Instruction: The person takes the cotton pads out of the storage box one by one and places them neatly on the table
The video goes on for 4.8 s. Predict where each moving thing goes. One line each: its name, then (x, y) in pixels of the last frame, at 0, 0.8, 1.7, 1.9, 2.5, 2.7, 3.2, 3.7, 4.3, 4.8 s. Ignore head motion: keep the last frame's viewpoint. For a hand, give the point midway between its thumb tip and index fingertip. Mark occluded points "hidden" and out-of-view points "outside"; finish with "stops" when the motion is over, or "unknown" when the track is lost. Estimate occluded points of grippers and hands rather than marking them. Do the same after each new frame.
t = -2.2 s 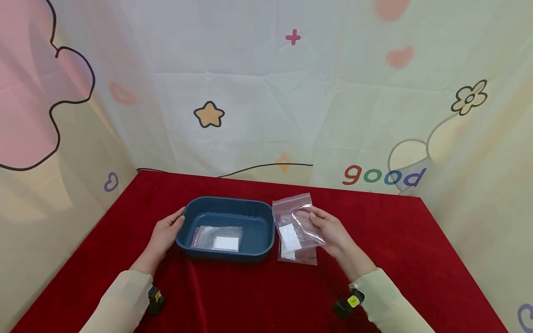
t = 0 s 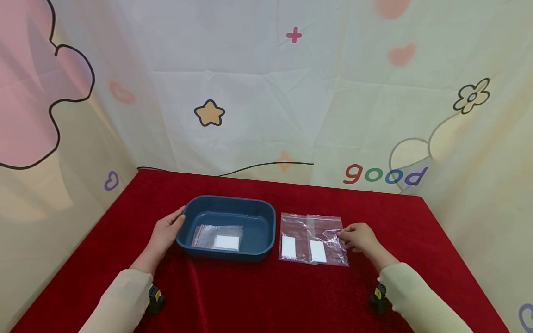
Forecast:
right hand: (337, 232) (344, 235) (345, 236) (345, 236) (346, 236) (346, 236) (348, 227) (337, 213) (315, 199) (299, 193)

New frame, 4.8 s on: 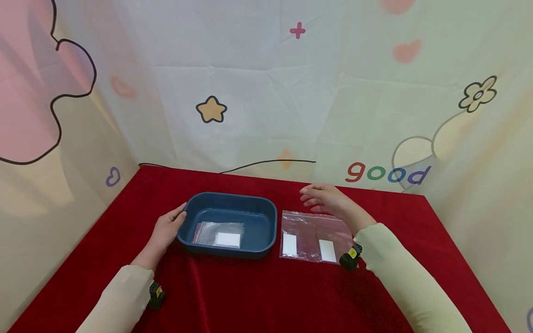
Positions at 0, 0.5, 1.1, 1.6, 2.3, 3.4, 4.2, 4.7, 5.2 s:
right hand: (301, 191) (289, 186) (267, 182) (248, 187) (236, 199) (231, 213) (229, 220) stops

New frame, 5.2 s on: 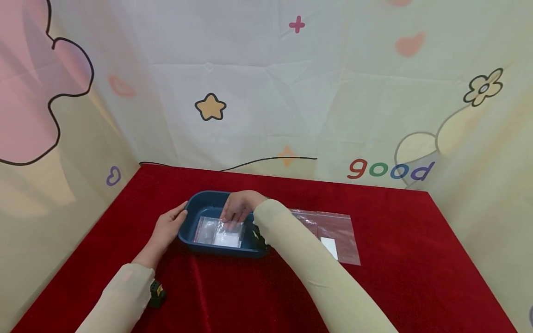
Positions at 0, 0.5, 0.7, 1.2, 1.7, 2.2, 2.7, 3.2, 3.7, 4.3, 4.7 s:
small clear zip bag with white cotton pad: (219, 232) (221, 229) (222, 228) (227, 217) (229, 210) (230, 207) (232, 208) (242, 210) (252, 214) (267, 217) (283, 214)
right hand: (228, 219) (229, 215) (229, 213) (232, 204) (235, 198) (237, 195) (241, 198) (251, 199) (263, 204) (277, 209) (293, 208)

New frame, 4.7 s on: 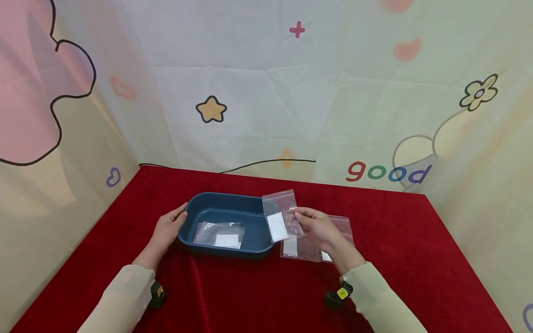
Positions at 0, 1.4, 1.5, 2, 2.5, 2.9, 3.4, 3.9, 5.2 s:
small clear zip bag with white cotton pad: (282, 216) (344, 229) (347, 231) (356, 238) (364, 243) (366, 246) stops
right hand: (292, 210) (348, 223) (351, 224) (362, 229) (372, 234) (375, 240) (378, 242) (377, 243) (380, 229)

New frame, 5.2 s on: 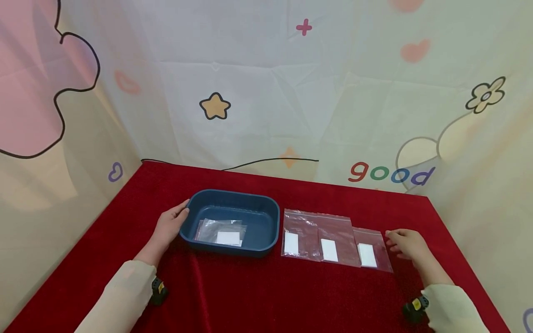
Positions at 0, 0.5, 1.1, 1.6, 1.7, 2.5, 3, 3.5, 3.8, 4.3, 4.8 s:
right hand: (382, 230) (377, 219) (364, 206) (334, 194) (328, 191) (290, 185) (270, 191) (255, 192) (248, 194) (238, 200) (236, 207)

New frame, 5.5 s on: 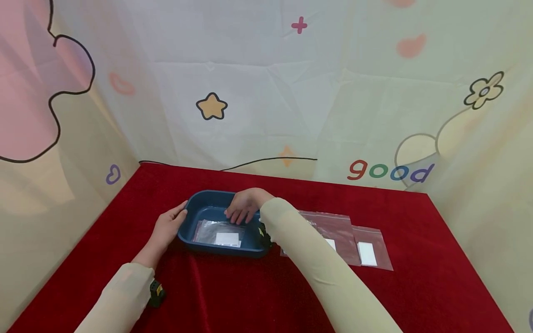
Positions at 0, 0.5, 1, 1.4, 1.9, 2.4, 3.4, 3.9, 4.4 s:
clear zip bag with white cotton pad: (219, 233) (218, 234) (217, 232) (216, 231) (213, 229) (215, 217) (220, 204) (224, 205) (232, 210)
right hand: (231, 213) (231, 215) (230, 220) (229, 221) (227, 217) (229, 206) (234, 193) (238, 196) (246, 202)

